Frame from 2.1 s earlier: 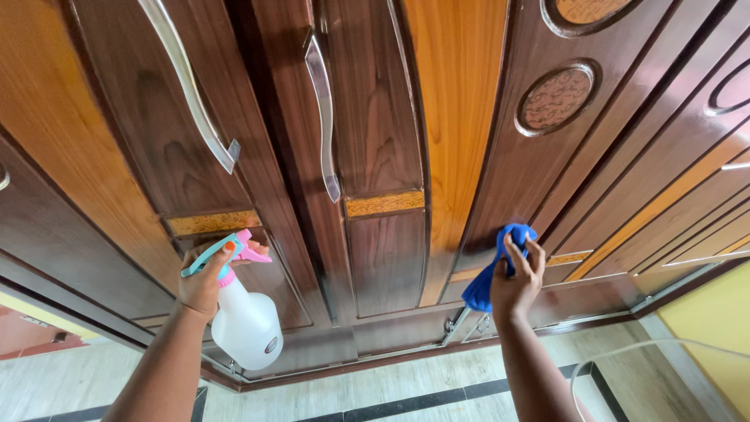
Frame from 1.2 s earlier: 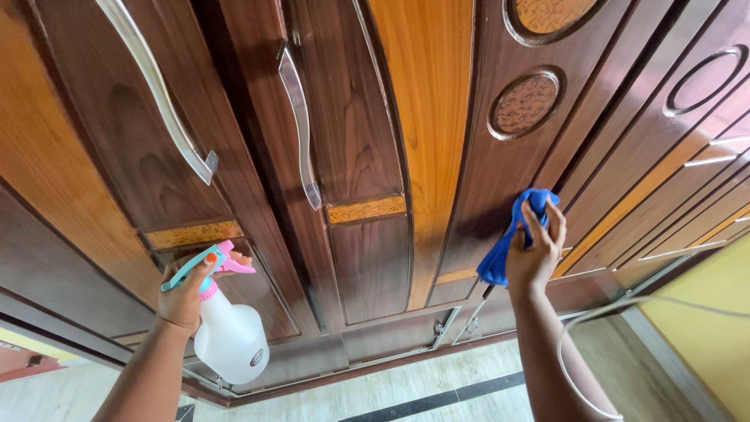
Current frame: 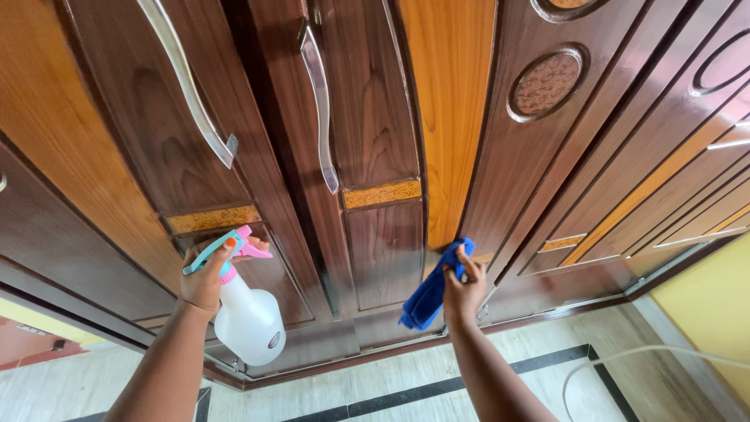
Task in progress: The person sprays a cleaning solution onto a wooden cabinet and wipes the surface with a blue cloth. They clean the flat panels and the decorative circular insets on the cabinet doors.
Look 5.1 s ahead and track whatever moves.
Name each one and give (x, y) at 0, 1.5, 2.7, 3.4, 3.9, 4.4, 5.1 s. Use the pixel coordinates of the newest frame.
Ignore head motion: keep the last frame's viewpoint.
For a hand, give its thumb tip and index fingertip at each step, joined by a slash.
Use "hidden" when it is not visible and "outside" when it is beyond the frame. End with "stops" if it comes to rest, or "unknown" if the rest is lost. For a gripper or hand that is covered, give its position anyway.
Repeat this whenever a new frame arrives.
white spray bottle with pink and teal trigger: (243, 307) (238, 308) (236, 311) (232, 310) (231, 311) (226, 312) (224, 314)
blue cloth: (435, 285) (426, 278) (425, 301) (415, 287) (396, 281) (389, 304) (367, 286)
right hand: (447, 267)/(458, 249) (431, 272)/(422, 253) (428, 288)/(418, 269) (417, 294)/(402, 276) (400, 276)/(386, 252) (393, 297)/(377, 281) (371, 276)/(356, 252)

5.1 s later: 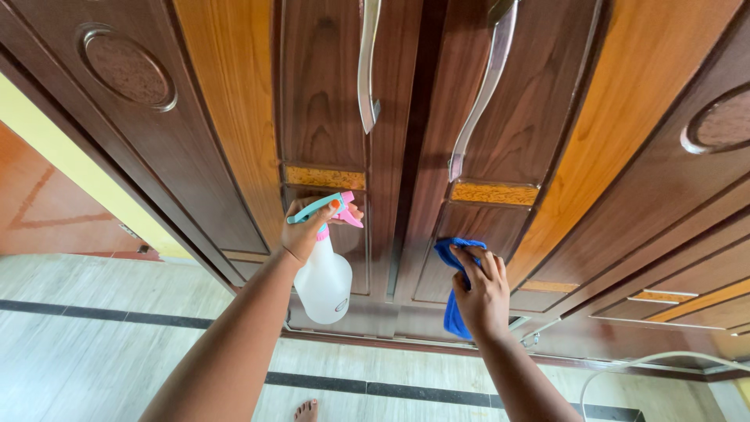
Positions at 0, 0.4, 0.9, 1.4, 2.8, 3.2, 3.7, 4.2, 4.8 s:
blue cloth: (456, 281) (444, 299) (434, 287) (426, 275) (406, 290) (417, 340) (409, 307) (400, 305) (396, 305)
left hand: (334, 202)/(348, 200) (334, 203)/(349, 201) (332, 204)/(348, 204) (333, 200)/(350, 198) (336, 205)/(350, 202) (328, 212)/(345, 212) (353, 224)/(365, 222) stops
right hand: (462, 273)/(455, 245) (443, 295)/(435, 275) (439, 280)/(429, 255) (430, 283)/(419, 258) (409, 294)/(398, 273) (421, 326)/(413, 303) (415, 290)/(407, 266) (407, 292)/(397, 275) (410, 285)/(417, 267)

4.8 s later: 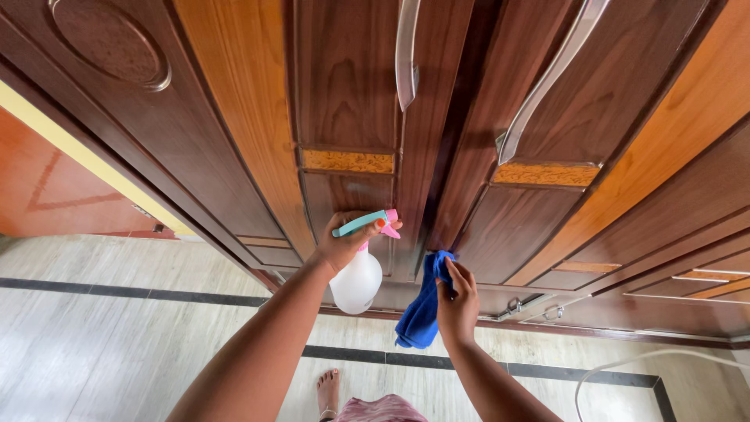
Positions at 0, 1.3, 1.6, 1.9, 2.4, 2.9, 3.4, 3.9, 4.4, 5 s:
white spray bottle with pink and teal trigger: (356, 266) (360, 266) (360, 267) (359, 265) (361, 266) (365, 265) (367, 265) stops
blue cloth: (425, 300) (432, 288) (429, 276) (438, 283) (445, 283) (463, 289) (473, 281) (476, 303) (488, 284) (502, 292)
right hand: (441, 278)/(448, 258) (468, 275)/(465, 271) (465, 266)/(476, 268) (470, 267)/(475, 267) (484, 267)/(488, 269) (496, 275)/(492, 270) (502, 258)/(511, 255) (495, 282)/(494, 279) (526, 261)/(545, 264) (533, 266)/(550, 261)

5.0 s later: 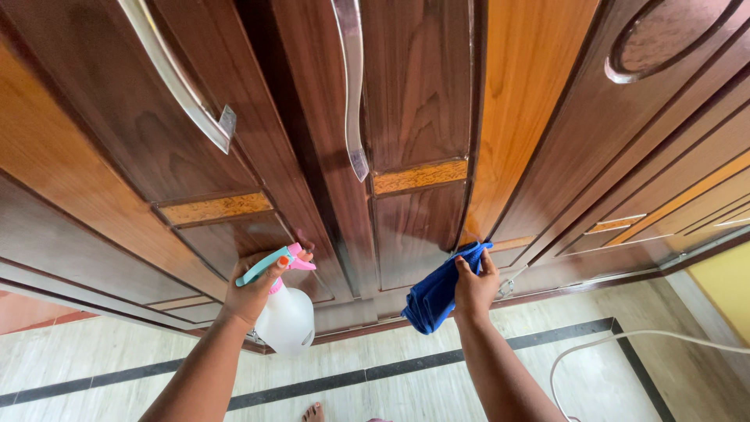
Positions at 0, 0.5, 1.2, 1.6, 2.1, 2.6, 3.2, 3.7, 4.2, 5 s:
white spray bottle with pink and teal trigger: (282, 305) (283, 302) (288, 306) (289, 304) (293, 302) (294, 301) (294, 298) (295, 299) (295, 305) (307, 301)
blue cloth: (438, 291) (439, 297) (460, 291) (500, 286) (481, 300) (539, 230) (507, 264) (504, 264) (493, 276) (474, 278)
right hand: (460, 258)/(475, 248) (459, 267)/(480, 257) (483, 258)/(502, 244) (525, 257)/(543, 246) (498, 269)/(510, 252) (551, 219)/(610, 205) (531, 254)/(559, 240) (521, 255)/(558, 240) (514, 259)/(532, 249) (490, 262)/(519, 252)

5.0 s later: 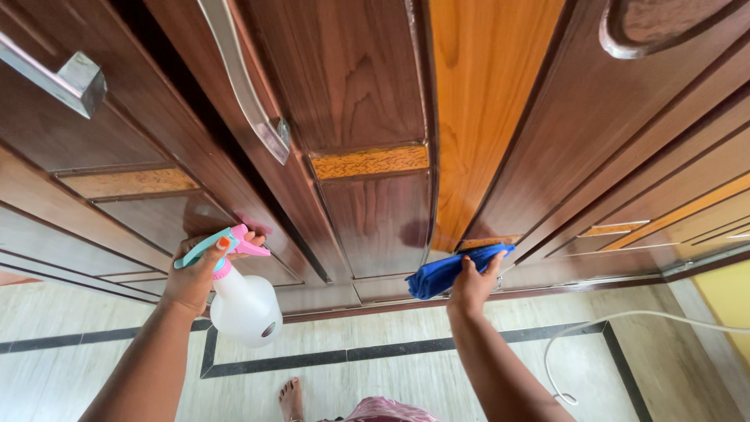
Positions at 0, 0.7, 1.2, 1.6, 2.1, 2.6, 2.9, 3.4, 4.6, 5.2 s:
white spray bottle with pink and teal trigger: (241, 295) (241, 291) (240, 296) (235, 294) (235, 292) (232, 296) (227, 295) (218, 292) (200, 295) (199, 296)
blue cloth: (449, 272) (446, 269) (433, 270) (418, 260) (419, 265) (407, 273) (395, 265) (395, 266) (382, 258) (370, 286)
left hand: (226, 240)/(246, 232) (224, 243)/(244, 235) (227, 242)/(245, 234) (223, 241)/(241, 233) (220, 241)/(241, 232) (221, 239)/(241, 230) (220, 238)/(239, 229) (212, 243)/(235, 233) (198, 243)/(228, 230) (194, 247)/(224, 233)
right hand: (467, 257)/(501, 247) (465, 254)/(473, 244) (454, 260)/(467, 250) (438, 245)/(479, 236) (443, 253)/(450, 250) (429, 261)/(432, 248) (418, 249)/(432, 236) (423, 251)/(419, 240) (386, 276)/(369, 256) (373, 296)/(357, 276)

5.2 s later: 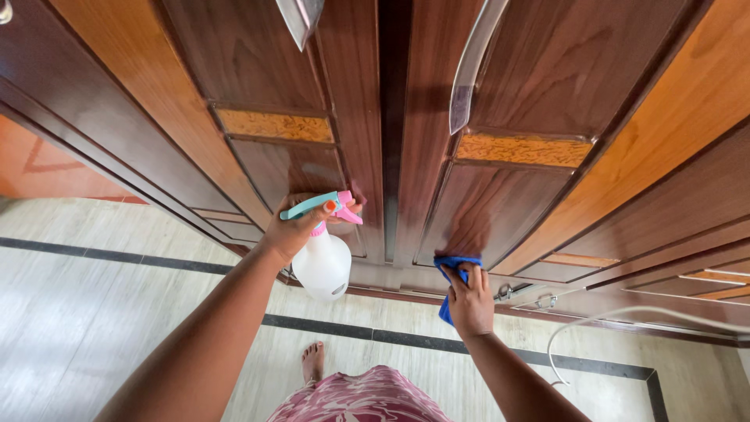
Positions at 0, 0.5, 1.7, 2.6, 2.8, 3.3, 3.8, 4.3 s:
white spray bottle with pink and teal trigger: (321, 252) (320, 248) (309, 249) (326, 262) (331, 265) (370, 249) (383, 221) (403, 182)
blue cloth: (454, 279) (440, 297) (420, 281) (551, 311) (564, 304) (647, 280) outside outside
left hand: (332, 206)/(347, 199) (336, 200)/(352, 195) (328, 208)/(345, 200) (341, 200)/(356, 195) (341, 196)/(357, 185) (386, 180)/(402, 137) (430, 116)/(481, 37) outside
right hand: (454, 289)/(443, 266) (437, 301)/(428, 277) (424, 287)/(410, 265) (563, 298)/(559, 276) (580, 284)/(593, 265) (687, 259)/(683, 229) outside unknown

